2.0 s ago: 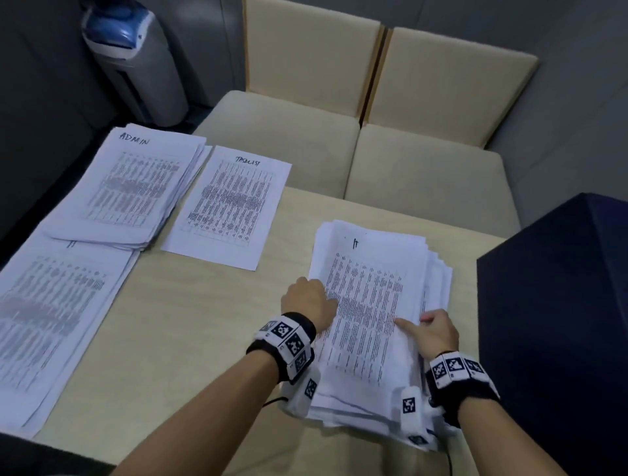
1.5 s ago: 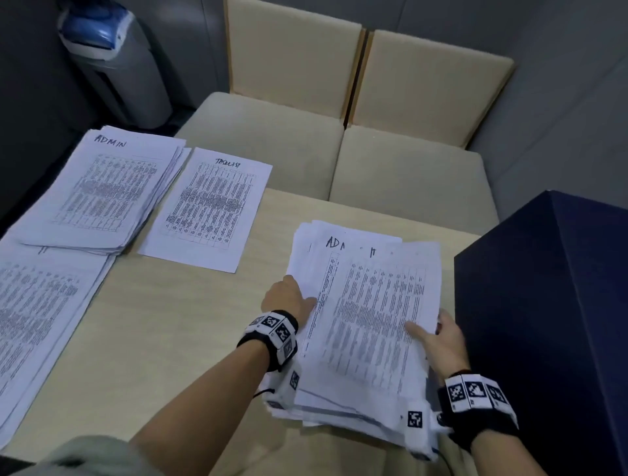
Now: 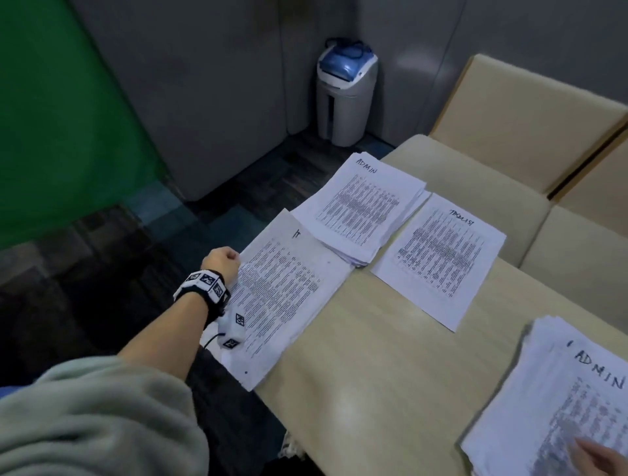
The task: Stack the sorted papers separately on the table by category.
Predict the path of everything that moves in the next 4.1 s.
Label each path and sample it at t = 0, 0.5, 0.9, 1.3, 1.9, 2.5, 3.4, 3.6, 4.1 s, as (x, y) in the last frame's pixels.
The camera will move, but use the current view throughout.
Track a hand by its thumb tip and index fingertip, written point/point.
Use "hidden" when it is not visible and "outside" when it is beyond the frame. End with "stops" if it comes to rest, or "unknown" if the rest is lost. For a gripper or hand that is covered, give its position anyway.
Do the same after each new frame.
printed sheet marked IT: (275, 294) (253, 292) stops
bunch of sheets marked ADMIN: (574, 422) (574, 422) (574, 422) (592, 459) outside outside outside outside outside
left hand: (235, 261)/(240, 262) (322, 245)/(319, 239) (490, 355)/(507, 368) (533, 398)/(524, 391) (557, 422)/(538, 401) (550, 419)/(576, 426) (529, 382)/(530, 392) (549, 415)/(597, 427) (549, 409)/(568, 417)

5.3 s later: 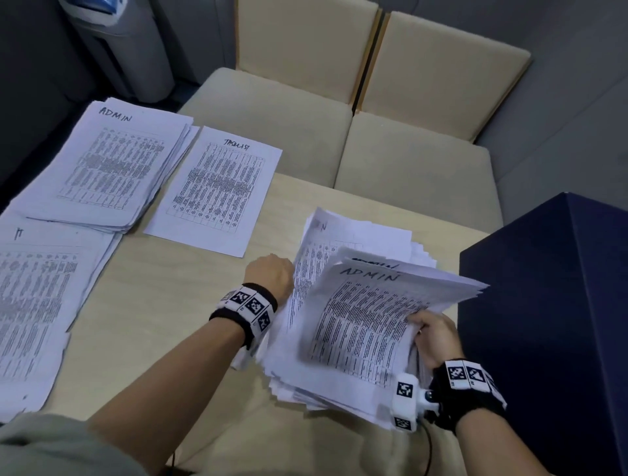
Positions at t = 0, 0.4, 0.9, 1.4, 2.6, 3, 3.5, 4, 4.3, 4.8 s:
bunch of sheets marked ADMIN: (365, 329) (363, 327) (382, 320) (380, 333) (368, 335) (361, 338) (366, 332) (363, 340) (371, 342) (370, 323)
left hand: (286, 266)/(280, 272) (307, 296)/(326, 287) (316, 294)/(297, 276) (312, 300)/(303, 289) (300, 262)/(282, 278) (298, 288)/(322, 283) (295, 270)/(276, 284) (304, 301)/(331, 291) (317, 286)/(300, 282) (317, 267)/(309, 278)
right hand: (408, 320)/(409, 314) (405, 308)/(405, 305) (420, 328)/(427, 324) (422, 334)/(428, 328) (411, 322)/(412, 319) (404, 323)/(405, 313) (406, 320)/(407, 313) (417, 309)/(408, 307) (436, 321)/(431, 312) (412, 317)/(409, 309)

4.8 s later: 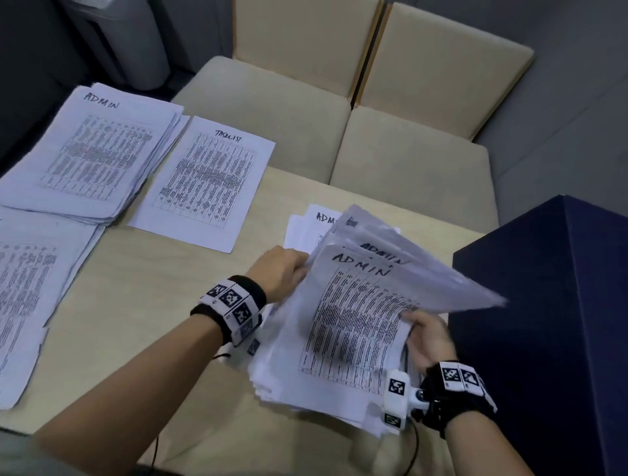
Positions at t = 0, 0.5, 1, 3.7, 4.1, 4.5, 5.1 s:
bunch of sheets marked ADMIN: (358, 324) (362, 341) (366, 322) (112, 151) (93, 148) stops
bunch of sheets marked HR: hidden hidden hidden (335, 285) (335, 285) (335, 285) (363, 323)
left hand: (305, 265)/(296, 276) (318, 280)/(298, 276) (304, 288)/(312, 292) (49, 153)/(18, 129) (152, 233)/(143, 235) (292, 287)/(278, 264) (295, 281)/(282, 277)
right hand: (401, 318)/(398, 309) (412, 327)/(415, 317) (408, 315)/(408, 307) (234, 305)/(243, 300) (298, 271)/(304, 275) (364, 296)/(389, 303) (409, 312)/(419, 316)

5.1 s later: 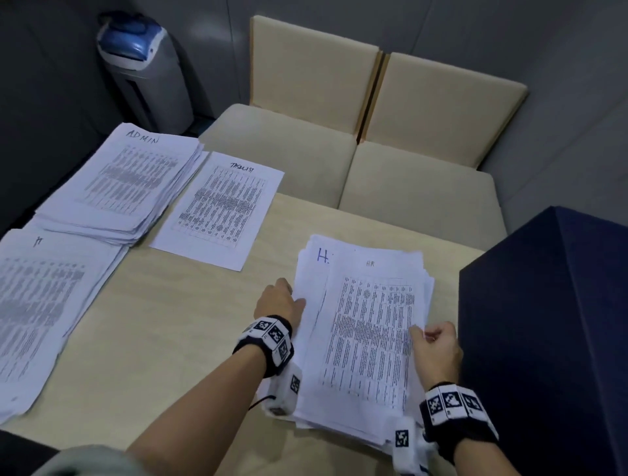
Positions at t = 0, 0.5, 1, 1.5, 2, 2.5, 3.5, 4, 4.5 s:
bunch of sheets marked HR: (368, 339) (370, 358) (360, 335) (359, 330) (358, 345) (356, 339) (353, 350) (365, 355) (366, 356)
left hand: (301, 297)/(288, 294) (298, 289)/(282, 306) (313, 298)/(306, 287) (284, 296)/(300, 282) (287, 293)/(300, 288) (285, 289)/(272, 301) (287, 294)/(280, 302) (311, 306)/(290, 303) (308, 314)/(325, 299)
right hand: (414, 327)/(425, 331) (412, 348)/(407, 338) (396, 330)/(395, 324) (399, 331)/(403, 315) (418, 318)/(411, 315) (401, 328)/(402, 321) (401, 327)/(403, 324) (423, 334)/(425, 334) (417, 313)/(417, 316)

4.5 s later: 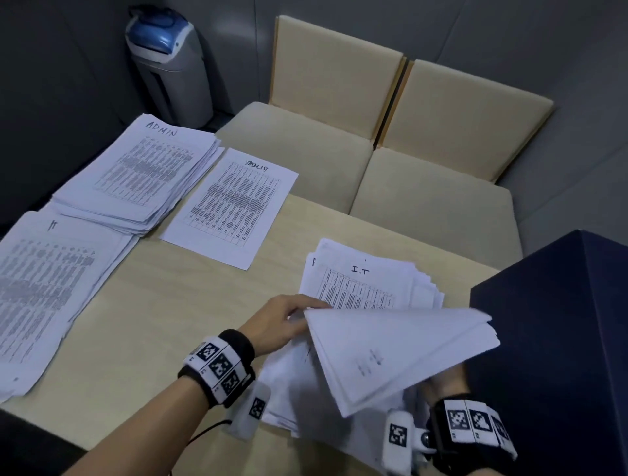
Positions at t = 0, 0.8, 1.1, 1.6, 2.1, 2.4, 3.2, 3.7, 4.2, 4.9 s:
bunch of sheets marked HR: (368, 368) (256, 267) (110, 307) (156, 331) (140, 327) stops
bunch of sheets marked I.T: (355, 292) (355, 292) (355, 292) (355, 292) (355, 292) (355, 292) (379, 343) (359, 363) (358, 369) (346, 358)
left hand: (312, 320)/(330, 307) (183, 264)/(185, 287) (24, 307)/(32, 321) (93, 319)/(80, 312) (209, 294)/(206, 281) (311, 306)/(297, 298) (296, 291)/(287, 300) (307, 305)/(310, 303) (302, 301)/(297, 292) (292, 277)/(280, 283)
right hand: (425, 329)/(424, 332) (310, 296)/(297, 307) (226, 363)/(230, 368) (240, 382)/(242, 385) (349, 372)/(347, 374) (383, 334)/(401, 342) (421, 343)/(428, 344) (404, 362)/(400, 348) (420, 347)/(421, 343) (396, 334)/(397, 331)

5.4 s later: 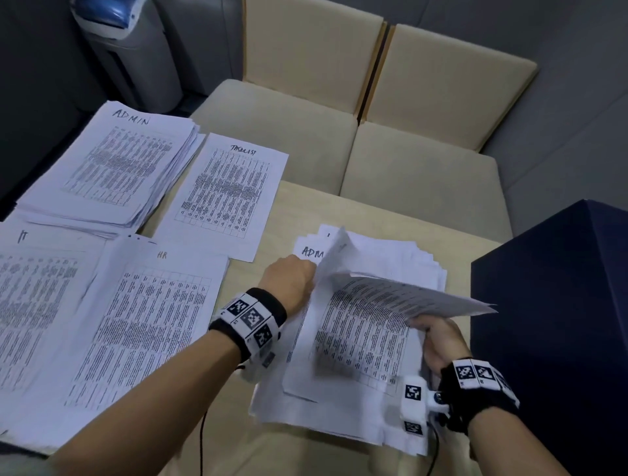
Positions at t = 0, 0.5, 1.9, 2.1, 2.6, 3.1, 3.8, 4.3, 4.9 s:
bunch of sheets marked I.T: (361, 339) (373, 332) (367, 331) (370, 326) (360, 331) (361, 271) outside outside outside
single printed sheet marked H.R: (312, 319) (301, 301) (309, 310) stops
left hand: (310, 275)/(304, 279) (305, 251)/(300, 264) (299, 276)/(303, 259) (298, 290)/(316, 272) (317, 305)/(321, 287) (294, 294)/(291, 294) outside outside (263, 305)/(258, 306)
right hand: (406, 324)/(405, 315) (407, 323)/(412, 309) (423, 332)/(417, 318) (420, 330)/(413, 313) (417, 298)/(415, 282) (384, 294)/(385, 300) (248, 383)/(249, 384) (255, 364)/(255, 366) (374, 317)/(380, 326)

